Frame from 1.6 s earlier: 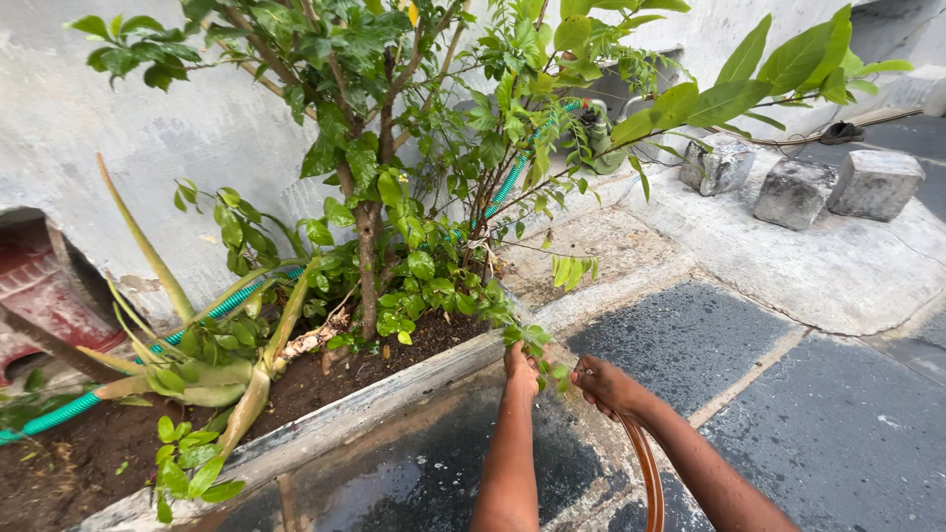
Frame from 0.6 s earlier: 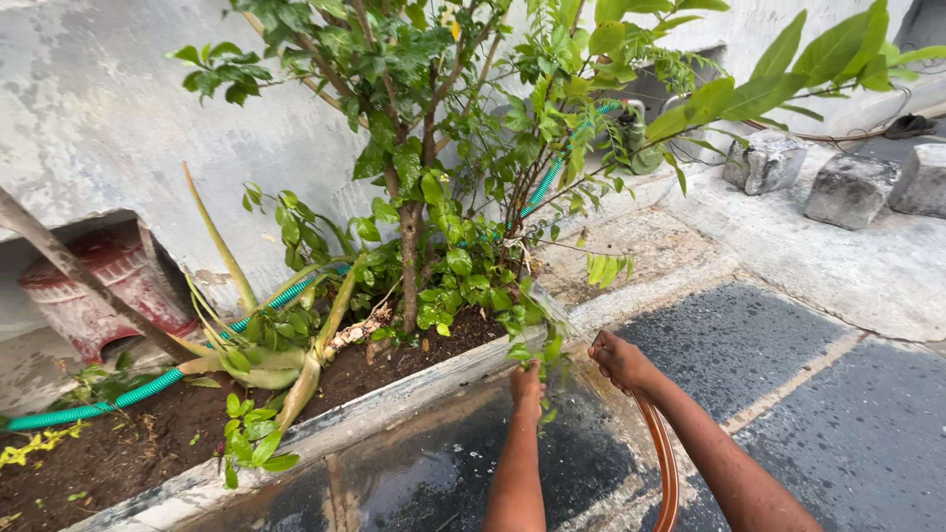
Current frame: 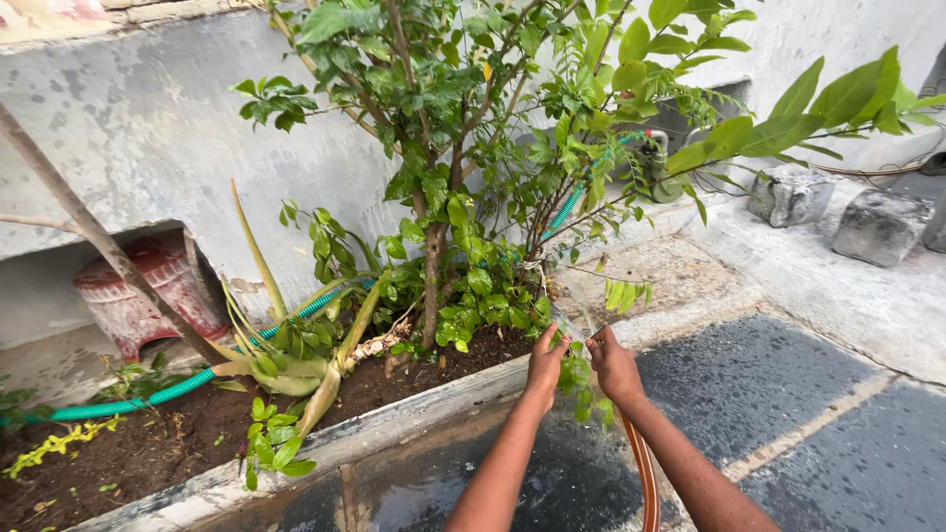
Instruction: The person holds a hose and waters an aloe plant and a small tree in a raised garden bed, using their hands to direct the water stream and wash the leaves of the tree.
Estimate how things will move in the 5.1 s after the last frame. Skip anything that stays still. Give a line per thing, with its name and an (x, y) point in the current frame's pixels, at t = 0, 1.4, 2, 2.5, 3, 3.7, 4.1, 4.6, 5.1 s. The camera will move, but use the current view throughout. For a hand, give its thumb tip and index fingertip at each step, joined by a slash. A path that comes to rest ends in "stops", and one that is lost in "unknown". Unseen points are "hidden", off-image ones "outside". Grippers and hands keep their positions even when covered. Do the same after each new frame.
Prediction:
orange striped garden hose: (646, 470) hidden hidden hidden outside stops
left hand: (566, 338)/(552, 325) (560, 364)/(528, 333) (552, 381)/(518, 354) (551, 381)/(516, 354) (551, 380)/(517, 356) (530, 371)/(496, 352) (509, 366)/(475, 347) stops
right hand: (587, 343)/(594, 345) (559, 368)/(555, 362) (524, 369)/(531, 364) (523, 364)/(529, 359) (524, 361)/(530, 359) (503, 357)/(508, 353) (483, 352)/(488, 348) stops

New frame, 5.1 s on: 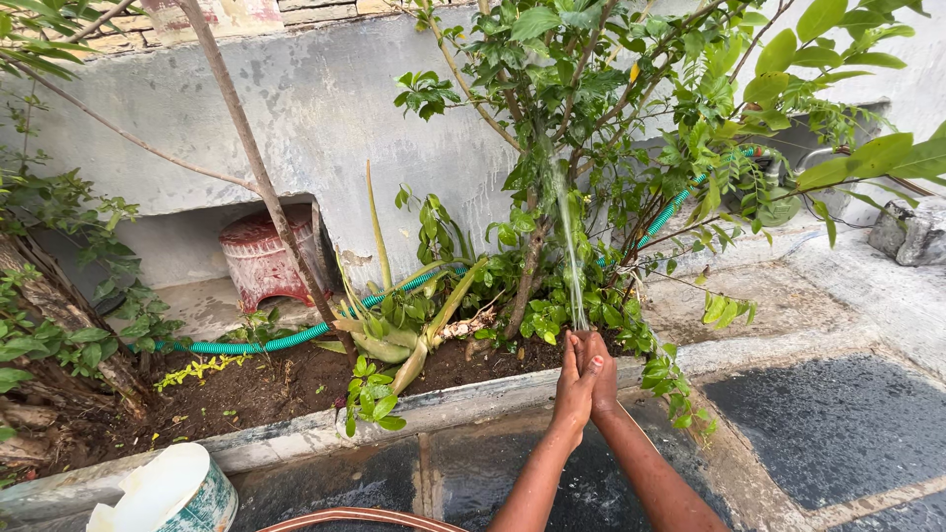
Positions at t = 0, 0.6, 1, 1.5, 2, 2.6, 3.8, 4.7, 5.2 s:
orange striped garden hose: (362, 514) (359, 515) (363, 514) (364, 514) (360, 514) (360, 514) (363, 514) (362, 512) (656, 520)
left hand: (601, 355)/(566, 334) (603, 360)/(569, 337) (615, 367)/(579, 340) (604, 356)/(571, 330) (594, 353)/(560, 331) (599, 352)/(568, 332) (596, 355)/(567, 333) (617, 352)/(587, 327) (616, 349)/(587, 325)
right hand: (574, 339)/(578, 337) (578, 342)/(580, 340) (587, 345)/(593, 340) (584, 349)/(587, 345) (585, 347)/(587, 341) (598, 348)/(597, 340) (578, 360)/(578, 354) (622, 328)/(615, 330) (603, 318)/(608, 318)

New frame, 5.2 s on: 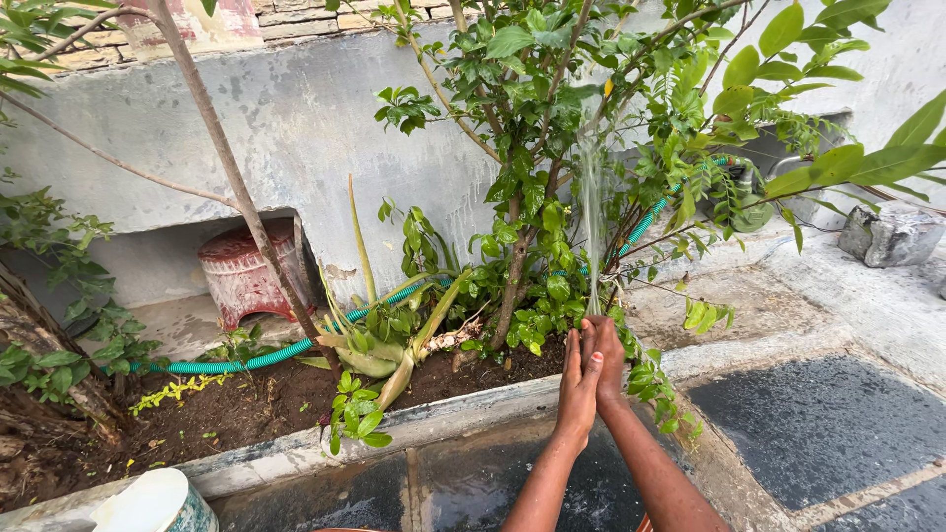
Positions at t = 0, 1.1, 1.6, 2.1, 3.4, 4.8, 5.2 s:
orange striped garden hose: (645, 523) outside outside outside outside outside outside
left hand: (600, 354)/(572, 331) (565, 345)/(527, 314) (565, 343)/(525, 311) (555, 338)/(514, 306) (523, 360)/(486, 333) (531, 365)/(494, 339) (569, 361)/(532, 327)
right hand: (587, 323)/(592, 324) (532, 305)/(539, 303) (529, 303)/(534, 302) (518, 299)/(524, 297) (487, 329)/(493, 327) (496, 333)/(501, 329) (536, 324)/(540, 321)

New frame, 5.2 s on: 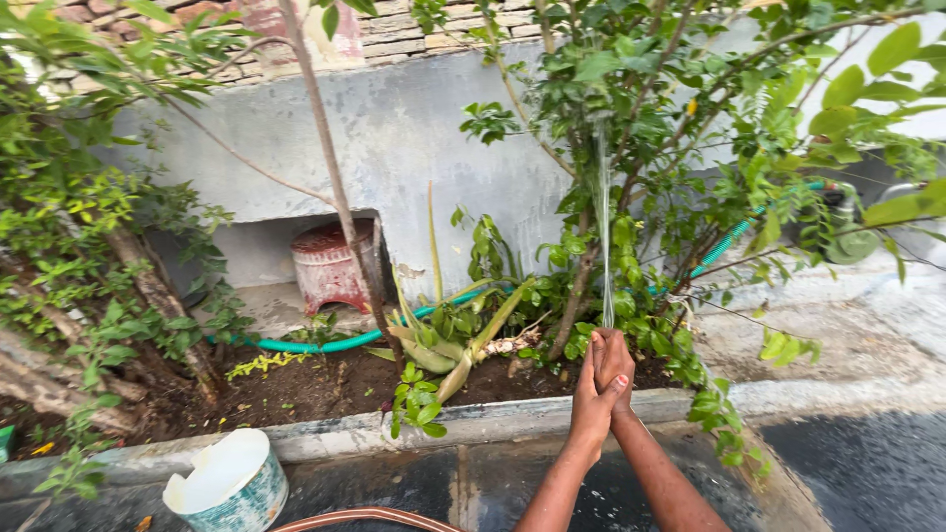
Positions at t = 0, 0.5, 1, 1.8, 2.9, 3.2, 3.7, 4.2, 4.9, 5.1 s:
orange striped garden hose: (370, 513) (390, 513) (709, 443) (918, 463) (874, 473) (871, 464) (874, 471) (854, 464) (854, 483) (858, 485)
left hand: (626, 376)/(591, 340) (647, 372)/(629, 347) (727, 464)/(726, 453) (938, 524)/(906, 498) (767, 345)/(757, 285) (826, 338)/(808, 273) (819, 342)/(804, 275) (819, 337)/(803, 270) (813, 333)/(795, 265) (814, 332)/(795, 264)
right hand: (595, 337)/(599, 335) (640, 330)/(645, 331) (715, 294)/(715, 304) (863, 300)/(866, 310) (880, 276)/(878, 290) (897, 267)/(895, 280) (873, 282)/(871, 295) (849, 272)/(848, 285) (820, 294)/(820, 307) (823, 296)/(824, 310)

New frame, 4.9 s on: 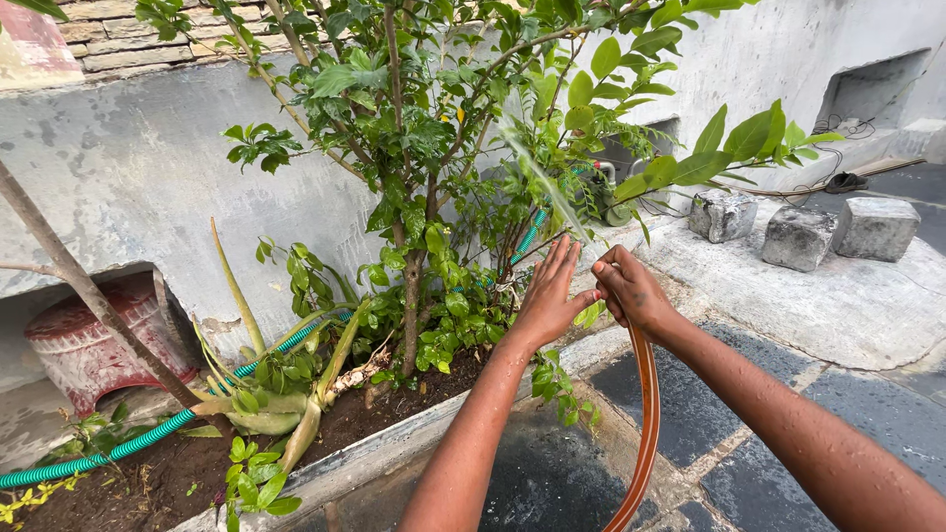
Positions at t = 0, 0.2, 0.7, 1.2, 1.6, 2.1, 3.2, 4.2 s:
orange striped garden hose: (650, 414) (653, 415) (658, 403) (664, 425) (674, 441) (679, 461) (684, 488) (665, 480)
left hand: (600, 295)/(577, 240) (601, 295)/(577, 239) (609, 298)/(584, 244) (612, 308)/(592, 253) (612, 318)/(592, 265) (588, 345)/(568, 298) (533, 405)/(514, 364) (525, 401)/(505, 361)
right hand: (598, 263)/(600, 273) (600, 265)/(603, 275) (628, 252)/(629, 264) (638, 279)/(639, 291) (632, 306)/(630, 316) (604, 332)/(612, 339) (573, 384)/(580, 383) (548, 366)/(555, 364)

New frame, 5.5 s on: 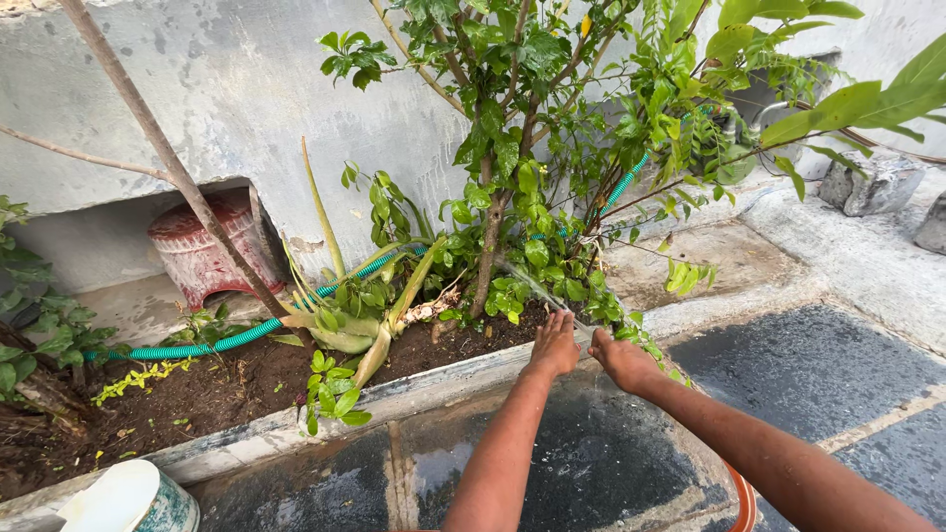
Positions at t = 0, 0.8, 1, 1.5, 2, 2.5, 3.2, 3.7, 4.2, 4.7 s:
left hand: (571, 342)/(567, 310) (581, 278)/(563, 273) (584, 276)/(561, 268) (589, 277)/(564, 268) (580, 285)/(560, 278) (585, 280)/(562, 276) (594, 280)/(576, 273) (588, 284)/(568, 279) (586, 284)/(568, 279) (580, 286)/(560, 282)

